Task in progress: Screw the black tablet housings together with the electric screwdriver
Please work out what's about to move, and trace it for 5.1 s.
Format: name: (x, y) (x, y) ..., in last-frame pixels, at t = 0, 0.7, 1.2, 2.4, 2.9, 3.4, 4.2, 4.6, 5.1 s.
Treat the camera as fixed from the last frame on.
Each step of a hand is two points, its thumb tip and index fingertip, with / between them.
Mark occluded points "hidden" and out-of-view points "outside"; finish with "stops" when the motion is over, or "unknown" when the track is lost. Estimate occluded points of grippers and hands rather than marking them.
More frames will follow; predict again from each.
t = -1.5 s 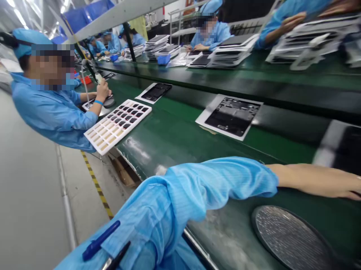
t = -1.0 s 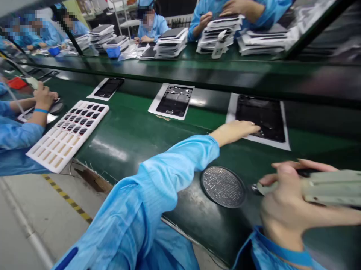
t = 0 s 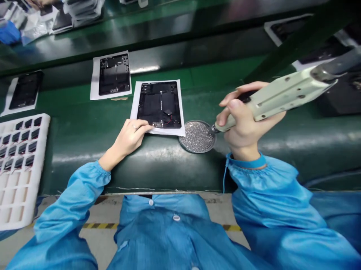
pale green electric screwdriver: (279, 96) (255, 105) (254, 107) hidden (233, 108) (233, 110) (217, 122) (202, 129) (195, 132)
black tablet housing on white sheet: (159, 105) (154, 118) (154, 119) (156, 121) (156, 121) (156, 121) (158, 118) stops
left hand: (143, 128)/(152, 128) (142, 147)/(147, 149) (162, 135)/(161, 127) (170, 136)/(175, 135) (170, 139)/(169, 134) (174, 144)/(178, 142) (178, 146)/(180, 142) (175, 159)/(182, 151) (177, 160)/(185, 151)
right hand: (229, 101)/(237, 92) (214, 115)/(219, 102) (214, 116)/(220, 103) unknown

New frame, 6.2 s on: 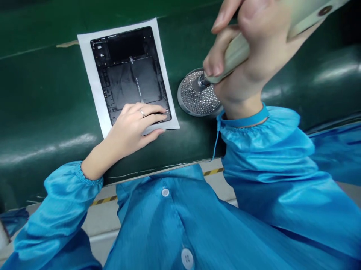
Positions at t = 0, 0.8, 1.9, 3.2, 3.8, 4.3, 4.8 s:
pale green electric screwdriver: (282, 19) (260, 31) (207, 68) (206, 28) (295, 11) outside outside
black tablet housing on white sheet: (131, 76) (130, 78) (130, 79) (125, 87) (90, 69) outside outside
left hand: (162, 130)/(166, 120) (162, 128)/(166, 121) (164, 128)/(174, 122) (116, 142)/(111, 142) (66, 94)/(52, 96) (38, 35)/outside (155, 16)/(157, 5)
right hand: (249, 1)/(241, 6) (210, 30)/(217, 14) (166, 68)/(158, 38) (142, 88)/(150, 49) (220, 40)/(244, 1) (216, 33)/outside (228, 31)/(235, 2)

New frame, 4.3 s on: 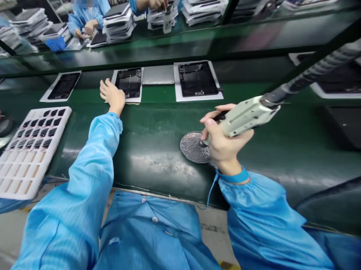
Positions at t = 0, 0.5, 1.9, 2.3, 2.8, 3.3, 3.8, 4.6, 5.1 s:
pale green electric screwdriver: (245, 118) (250, 113) (227, 126) (226, 126) (236, 126) (225, 131) (203, 134) (195, 135) (197, 135)
black tablet housing on white sheet: (197, 79) (194, 78) (158, 130) (158, 128) (158, 128) (158, 128) (158, 128) (161, 126) (161, 127)
left hand: (125, 93)/(117, 80) (188, 96)/(191, 92) (160, 154)/(165, 151) (178, 147)/(182, 145) (174, 144)/(179, 147) (179, 148)/(182, 150) (178, 151)/(183, 146) (178, 166)/(185, 155) (179, 166)/(186, 156)
right hand: (206, 120)/(215, 110) (210, 121)/(217, 111) (202, 131)/(210, 111) (208, 131)/(213, 112) (205, 121)/(212, 104) (206, 126)/(216, 111) (200, 128)/(193, 122) (180, 128)/(187, 126) (182, 131)/(189, 126)

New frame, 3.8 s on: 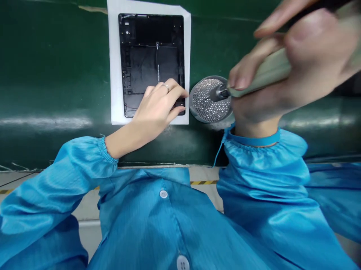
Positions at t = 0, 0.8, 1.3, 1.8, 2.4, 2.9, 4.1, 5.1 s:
pale green electric screwdriver: (305, 52) (280, 59) (276, 59) (279, 54) (326, 41) (318, 49) (288, 56) (265, 55)
black tablet housing on white sheet: (152, 65) (159, 59) (159, 61) (158, 58) (160, 55) (161, 54) (159, 58) (158, 60)
left hand: (179, 106)/(186, 99) (178, 128)/(188, 111) (179, 128)/(190, 112) (175, 127)/(186, 113) (173, 122)/(184, 115) (173, 121)/(184, 116) (175, 123)/(184, 115) (174, 125)/(185, 116)

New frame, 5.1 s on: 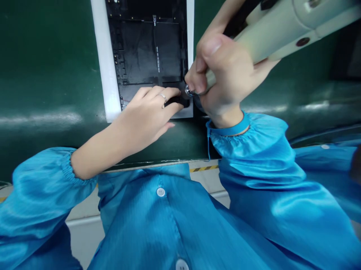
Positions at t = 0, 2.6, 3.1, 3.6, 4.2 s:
pale green electric screwdriver: (279, 32) outside hidden outside hidden
black tablet housing on white sheet: (149, 46) outside stops
black tablet housing on white sheet: hidden hidden outside (151, 45) (139, 55)

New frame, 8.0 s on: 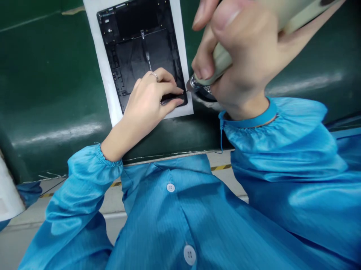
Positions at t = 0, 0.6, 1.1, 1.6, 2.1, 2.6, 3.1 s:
pale green electric screwdriver: hidden (256, 29) (259, 27) outside outside outside hidden
left hand: (181, 101)/(184, 96) (185, 100)/(184, 95) (175, 93)/(183, 91) (171, 94)/(180, 93) stops

